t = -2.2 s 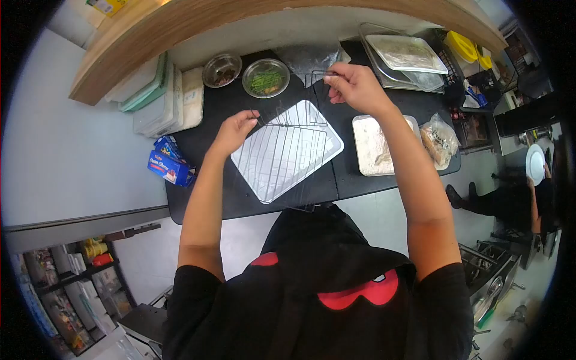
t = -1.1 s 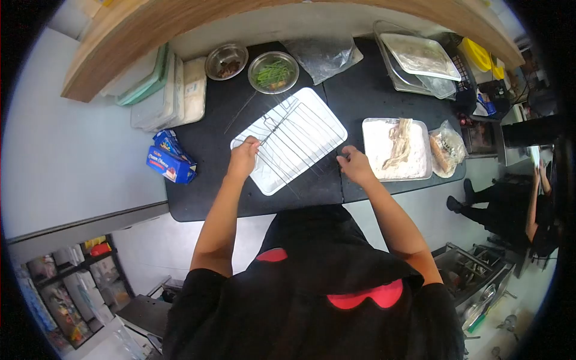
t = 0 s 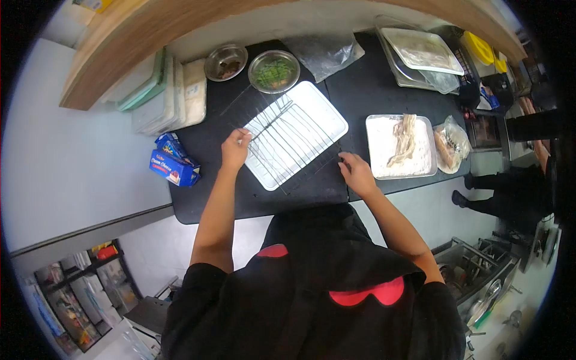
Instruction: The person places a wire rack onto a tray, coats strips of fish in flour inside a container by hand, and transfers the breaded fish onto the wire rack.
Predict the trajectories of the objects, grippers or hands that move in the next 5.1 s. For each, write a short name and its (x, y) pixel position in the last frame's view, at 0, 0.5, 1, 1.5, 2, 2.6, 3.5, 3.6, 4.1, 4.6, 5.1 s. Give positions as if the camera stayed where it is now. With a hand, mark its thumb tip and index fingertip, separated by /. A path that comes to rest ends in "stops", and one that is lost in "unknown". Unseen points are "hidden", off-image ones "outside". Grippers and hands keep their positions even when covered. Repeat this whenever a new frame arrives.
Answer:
bunch of raw fish strips: (403, 140) (403, 140) (401, 137) (406, 150) (412, 149) (415, 143) (406, 144) (401, 141) (411, 140) stops
left hand: (248, 137)/(245, 133) (300, 165)/(297, 156) (374, 154)/(376, 141) (395, 157)/(398, 137) (381, 155)/(388, 137) (398, 157)/(401, 141) (382, 150)/(387, 129) (382, 152)/(383, 127) (391, 150)/(394, 134) (386, 155)/(388, 147) (397, 149)/(395, 126)
right hand: (342, 164)/(342, 159) (423, 176)/(425, 171) (396, 147)/(395, 130) (401, 166)/(403, 143) (419, 163)/(421, 138) (413, 153)/(412, 139) (411, 134)/(409, 122) (397, 140)/(393, 131) (407, 146)/(405, 133) (402, 156)/(407, 136) (400, 145)/(398, 126)

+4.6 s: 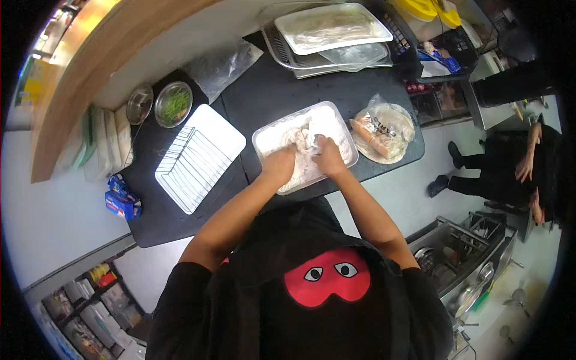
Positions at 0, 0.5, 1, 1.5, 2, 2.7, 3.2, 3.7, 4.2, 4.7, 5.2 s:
bunch of raw fish strips: (301, 140) (302, 138) (303, 146) (306, 139) (308, 141) (313, 131) stops
floured fish strip: hidden hidden hidden hidden hidden (304, 150) (304, 147) (299, 168) (298, 153) (302, 140) (302, 151)
left hand: (287, 162)/(291, 152) (302, 152)/(296, 127) (296, 175)/(296, 164) (296, 156)/(294, 141) (290, 169)/(287, 149) (297, 153)/(296, 148) (274, 142)/(278, 137) (289, 181)/(293, 170) (292, 161)/(295, 143) (285, 137)/(287, 135) (274, 155)/(281, 146)
right hand: (314, 158)/(317, 133) (309, 146)/(301, 125) (310, 167)/(312, 151) (319, 146)/(315, 126) (306, 163)/(306, 151) (306, 163)/(309, 144) (334, 157)/(329, 147) (308, 173)/(303, 162) (304, 152)/(300, 151) (317, 157)/(312, 152) (333, 153)/(331, 147)

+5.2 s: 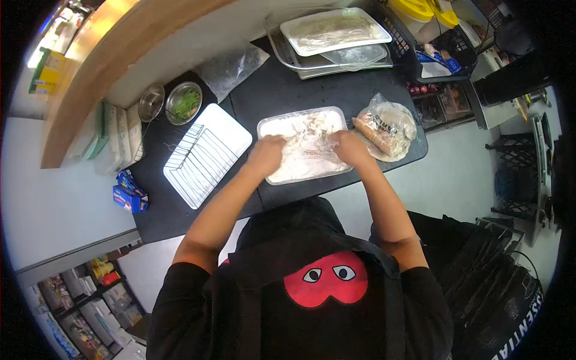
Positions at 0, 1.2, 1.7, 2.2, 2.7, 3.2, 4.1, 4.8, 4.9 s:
floured fish strip: (306, 147) (308, 166) (305, 162) (292, 163) (303, 154) (311, 156) (301, 144) stops
left hand: (279, 151)/(286, 142) (276, 164)/(284, 160) (284, 162)/(288, 159) (279, 171)/(285, 166) (285, 161)/(286, 158) (299, 160)/(300, 155) (293, 146)/(299, 142) (275, 138)/(280, 137) (272, 139)/(275, 138)
right hand: (336, 149)/(334, 144) (342, 164)/(334, 161) (326, 163)/(324, 160) (302, 160)/(295, 155) (319, 160)/(316, 156) (322, 161)/(314, 150) (306, 154)/(305, 143) (329, 138)/(327, 134) (333, 140)/(331, 136)

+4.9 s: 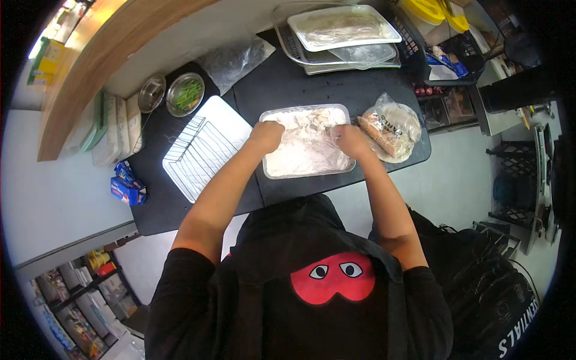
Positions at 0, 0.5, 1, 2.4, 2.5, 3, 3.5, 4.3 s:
floured fish strip: (307, 140) (304, 134) (305, 152) (306, 93) (299, 94) (299, 141) (301, 150) (315, 148)
left hand: (275, 134)/(278, 134) (292, 135)/(297, 125) (275, 146)/(280, 140) (297, 72)/(297, 62) (284, 69)/(282, 60) (278, 140)/(282, 130) (288, 155)/(289, 147) (293, 157)/(299, 144)
right hand: (337, 138)/(336, 135) (310, 142)/(306, 127) (337, 154)/(334, 149) (321, 133)/(316, 125) (322, 132)/(316, 124) (321, 156)/(316, 147) (315, 151)/(310, 146) (330, 148)/(334, 144)

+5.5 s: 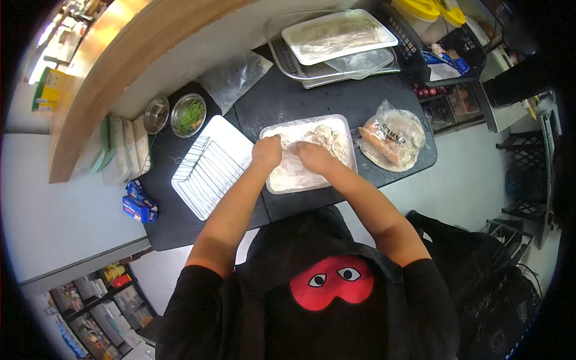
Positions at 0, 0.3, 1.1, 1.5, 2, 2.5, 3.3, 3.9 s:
floured fish strip: (290, 148) (303, 148) (291, 135) (247, 128) (224, 163) (216, 168) (200, 164) (202, 164)
left hand: (275, 147)/(276, 144) (284, 152)/(283, 146) (259, 126)/(263, 120) (213, 121)/(220, 111) (200, 144)/(206, 139) (184, 165)/(185, 159) (180, 184)/(178, 183) (184, 188)/(183, 186)
right hand: (302, 155)/(295, 150) (320, 155)/(311, 146) (316, 148)/(314, 130) (270, 153)/(266, 150) (234, 179)/(232, 179) (238, 175)/(238, 178) (215, 141)/(215, 141) (293, 128)/(287, 122)

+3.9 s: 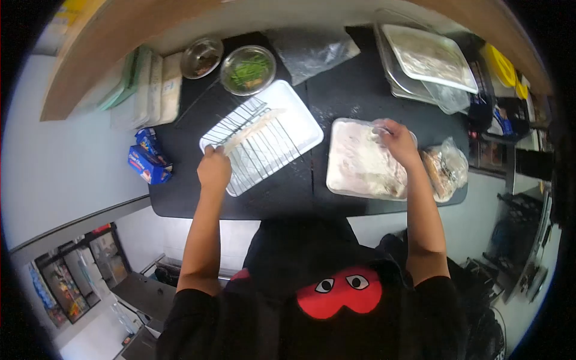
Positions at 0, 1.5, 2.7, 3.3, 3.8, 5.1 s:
floured fish strip: hidden (388, 159) (386, 151) (372, 154) (367, 172) (348, 150)
left hand: (224, 157)/(221, 153) (380, 161)/(381, 157) (381, 136)/(384, 138) (359, 131)/(360, 127) (351, 175)/(362, 162) (328, 160)/(333, 150)
right hand: (379, 134)/(373, 125) (395, 164)/(388, 159) (399, 166)/(393, 158) (381, 168)/(380, 164) (372, 189)/(370, 169) (363, 144)/(363, 136)

